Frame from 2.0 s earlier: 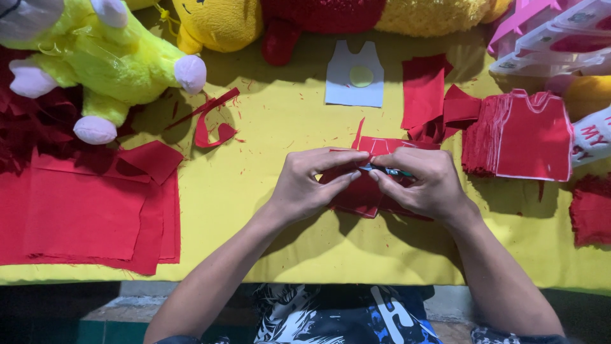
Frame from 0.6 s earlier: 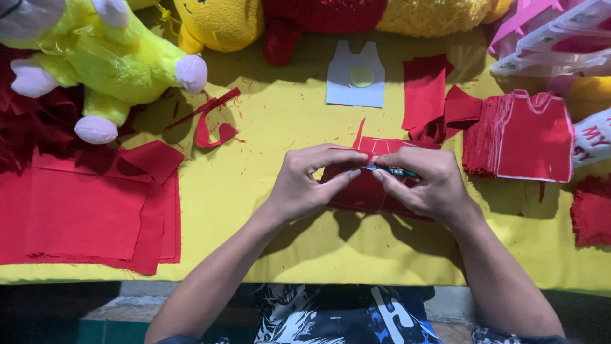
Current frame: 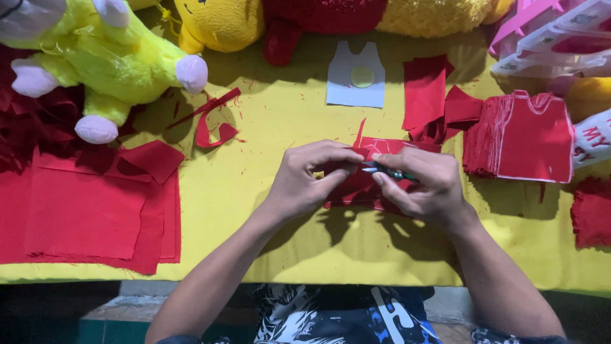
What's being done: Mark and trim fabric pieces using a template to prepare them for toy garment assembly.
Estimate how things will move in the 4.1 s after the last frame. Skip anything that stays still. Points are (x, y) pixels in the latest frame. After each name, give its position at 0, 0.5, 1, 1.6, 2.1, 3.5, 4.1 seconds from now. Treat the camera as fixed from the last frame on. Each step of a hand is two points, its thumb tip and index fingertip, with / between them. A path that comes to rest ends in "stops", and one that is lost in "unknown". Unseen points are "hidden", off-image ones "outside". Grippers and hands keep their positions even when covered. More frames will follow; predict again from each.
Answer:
left hand: (351, 168)/(360, 159) (357, 168)/(362, 153) (361, 172)/(364, 156) (364, 174)/(366, 154) stops

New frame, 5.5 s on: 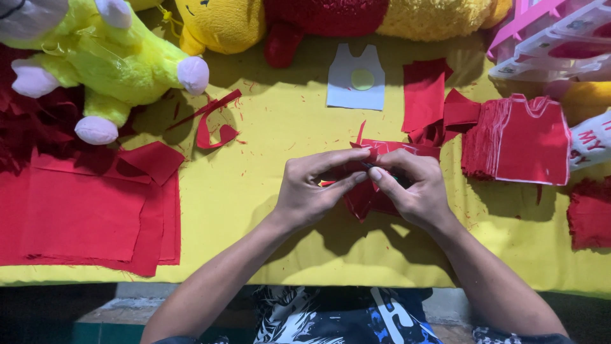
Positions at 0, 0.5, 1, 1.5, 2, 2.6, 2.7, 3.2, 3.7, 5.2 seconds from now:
small dark thread snips: (391, 173) (392, 173) (393, 170) (394, 171) (393, 170) (392, 171) (392, 171) (394, 172) (394, 172) (415, 159)
left hand: (367, 175)/(367, 152) (367, 175)/(368, 153) (364, 171)/(366, 151) (365, 172)/(367, 150) (365, 170)/(367, 143) (366, 173)/(370, 145) (365, 173)/(369, 145) (366, 173)/(371, 148) (358, 163)/(365, 142) (357, 167)/(351, 139)
right hand: (372, 167)/(371, 167) (373, 167)/(372, 167) (374, 164)/(370, 165) (373, 165)/(371, 166) (372, 166)/(369, 165) (370, 166)/(367, 165) (371, 167)/(368, 166) (372, 166)/(370, 164) (369, 168)/(366, 161) (379, 153)/(377, 150)

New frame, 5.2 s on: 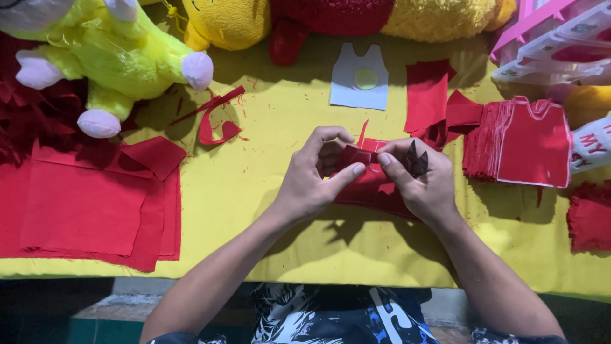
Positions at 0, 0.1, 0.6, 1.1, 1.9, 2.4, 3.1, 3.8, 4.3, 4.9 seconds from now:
small dark thread snips: (417, 161) (419, 159) (413, 153) (399, 160) (397, 168) stops
left hand: (360, 167)/(354, 139) (357, 166)/(350, 147) (365, 169)/(367, 154) (360, 161)/(365, 151) (360, 161)/(365, 150) (364, 167)/(369, 152) (366, 169)/(371, 152) (367, 171)/(373, 156) stops
right hand: (381, 154)/(380, 151) (382, 152)/(380, 149) (388, 154)/(386, 142) (391, 166)/(385, 145) (384, 165)/(374, 158) (380, 164)/(371, 161) (381, 162)/(377, 169) (379, 164)/(374, 174) (381, 165)/(367, 166) (379, 165)/(364, 164)

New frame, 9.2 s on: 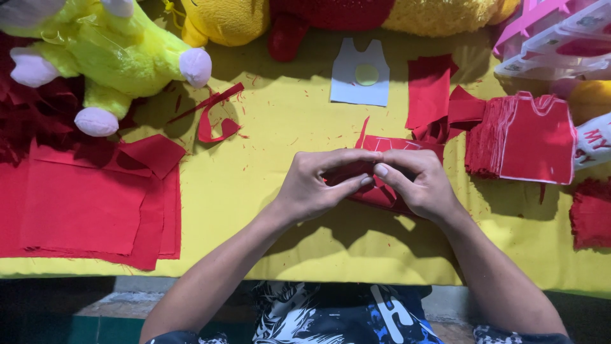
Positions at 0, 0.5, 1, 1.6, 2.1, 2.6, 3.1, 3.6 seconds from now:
small dark thread snips: (400, 170) (400, 170) (408, 165) (407, 170) (416, 157) (419, 155) (428, 150) (412, 161)
red vest-shaped fabric piece with white outline: (366, 186) (366, 186) (360, 184) (352, 205) (350, 179) (351, 164) (361, 151) (353, 152)
left hand: (372, 178)/(379, 156) (372, 176)/(379, 150) (367, 173)/(363, 116) (369, 188)/(372, 124) (351, 163)/(346, 127) (340, 147)/(347, 125) (375, 188)/(374, 133) (357, 171)/(366, 156)
right hand: (372, 162)/(366, 170) (374, 163)/(367, 167) (382, 163)/(376, 153) (371, 166)/(371, 163) (387, 163)/(385, 161) (383, 156)/(383, 150) (391, 146)/(395, 144) (378, 165)/(377, 144)

